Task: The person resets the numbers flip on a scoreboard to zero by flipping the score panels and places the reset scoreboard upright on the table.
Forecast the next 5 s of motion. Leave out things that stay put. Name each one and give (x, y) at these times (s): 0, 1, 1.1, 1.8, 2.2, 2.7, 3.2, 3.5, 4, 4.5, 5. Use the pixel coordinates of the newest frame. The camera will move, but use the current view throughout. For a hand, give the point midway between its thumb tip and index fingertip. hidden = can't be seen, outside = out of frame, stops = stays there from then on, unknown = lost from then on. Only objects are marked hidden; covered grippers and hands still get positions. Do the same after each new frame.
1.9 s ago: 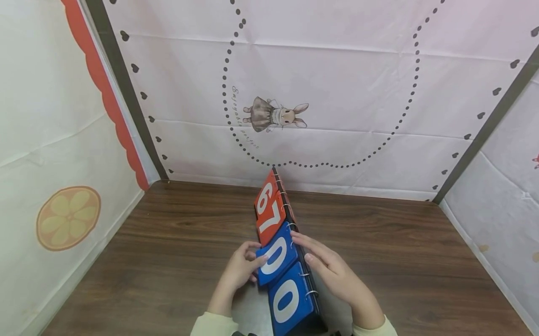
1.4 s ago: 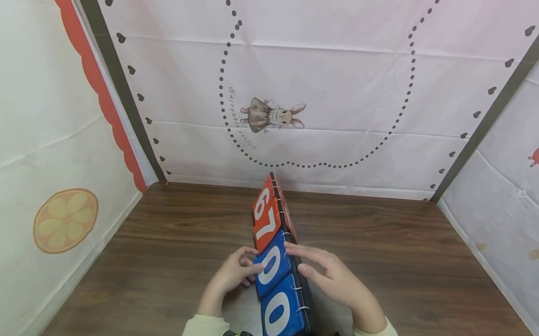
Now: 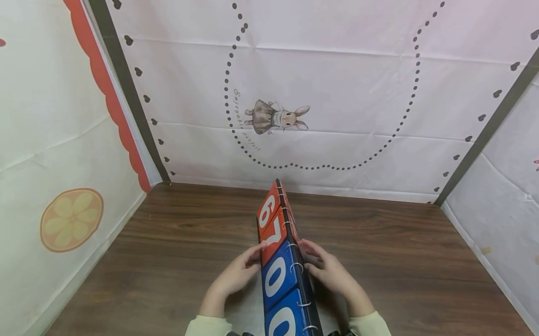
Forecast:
red 7/6 score card: hidden (308, 233) (315, 223) (318, 206) (302, 196) (257, 208) (255, 218) (256, 227) (263, 237) (269, 239) (272, 238)
left hand: (253, 252) (275, 234) (276, 236) (274, 238) (272, 239) (269, 237) (228, 221) (224, 222) (243, 236) (253, 240) (255, 243)
right hand: (292, 250) (310, 238) (319, 227) (300, 220) (289, 227) (279, 234) (278, 235) (283, 230) (286, 236) stops

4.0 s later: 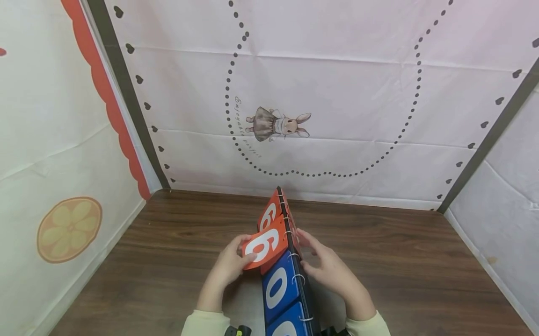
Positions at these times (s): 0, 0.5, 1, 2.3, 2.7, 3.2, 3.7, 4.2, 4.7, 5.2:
red 6/5 score card: hidden hidden hidden (319, 217) (301, 205) (269, 214) (262, 215) (257, 220) (264, 228) (268, 239)
left hand: (244, 244) (254, 248) (256, 251) (274, 245) (275, 245) (272, 246) (230, 216) (221, 226) (236, 233) (248, 249)
right hand: (287, 244) (288, 246) (287, 248) (297, 231) (286, 237) (278, 241) (277, 241) (283, 236) (285, 239) (288, 245)

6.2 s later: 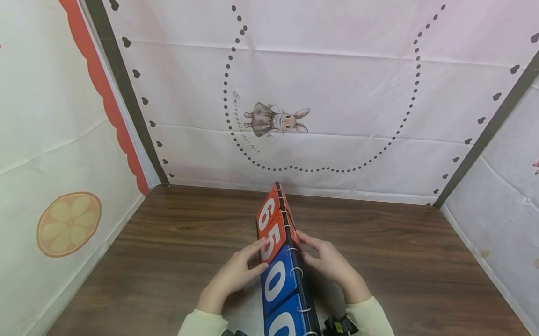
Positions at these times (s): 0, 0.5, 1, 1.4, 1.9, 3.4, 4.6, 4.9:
red 5/4 score card: hidden (302, 227) (318, 214) (310, 206) (284, 217) (256, 238) (272, 242) (276, 242)
left hand: (259, 250) (256, 242) (269, 236) (268, 235) (268, 237) (228, 233) (254, 245) (253, 244)
right hand: (287, 240) (299, 233) (327, 216) (299, 217) (279, 225) (288, 227) (290, 243) (298, 240)

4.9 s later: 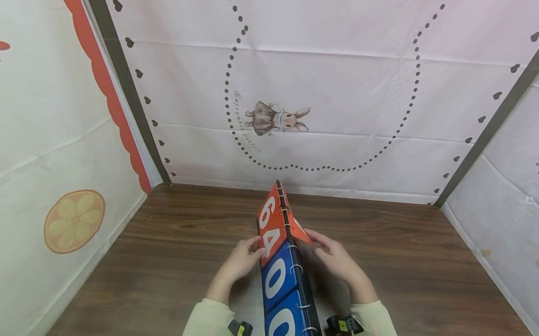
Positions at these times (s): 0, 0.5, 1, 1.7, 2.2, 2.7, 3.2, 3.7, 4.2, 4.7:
red 4/3 score card: (299, 230) (309, 224) (295, 233) (295, 233) (306, 223) (317, 211) (312, 203) (285, 202) (255, 209) (251, 219)
left hand: (253, 242) (270, 230) (270, 231) (270, 231) (270, 231) (270, 232) (270, 233) (270, 232) (219, 205) (212, 209)
right hand: (298, 238) (311, 228) (296, 234) (290, 243) (303, 233) (326, 213) (292, 221) (280, 224) (274, 227) (274, 227)

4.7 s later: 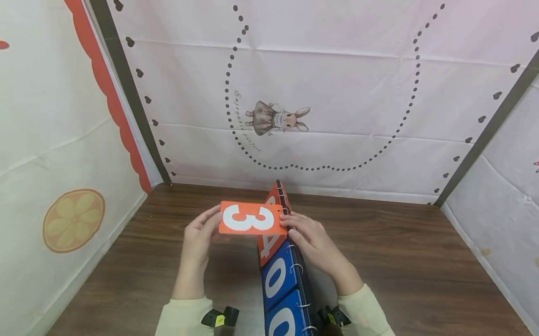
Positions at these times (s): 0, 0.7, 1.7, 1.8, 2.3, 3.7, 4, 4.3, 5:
red 4/3 score card: (251, 218) (254, 231) (270, 241) (270, 241) (272, 241) stops
red 3/2 score card: hidden hidden hidden hidden hidden (305, 225) (313, 219) (318, 214) (303, 199)
left hand: (213, 209) (221, 223) (251, 239) (251, 239) (253, 240) (253, 232) (256, 230) (268, 229) (269, 232)
right hand: (274, 227) (274, 225) (289, 228) (288, 230) (286, 237) (305, 230) (319, 220) (330, 215) (292, 216)

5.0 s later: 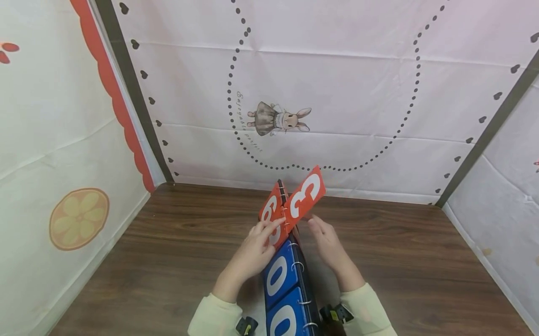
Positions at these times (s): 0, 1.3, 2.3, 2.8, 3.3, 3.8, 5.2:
red 3/2 score card: (304, 198) (254, 220) (264, 235) (268, 238) (274, 237) stops
left hand: (270, 230) (221, 214) (242, 232) (247, 234) (253, 239) (256, 242) (255, 236)
right hand: (293, 215) (276, 224) (294, 224) (293, 234) (290, 239) (288, 240) (306, 228)

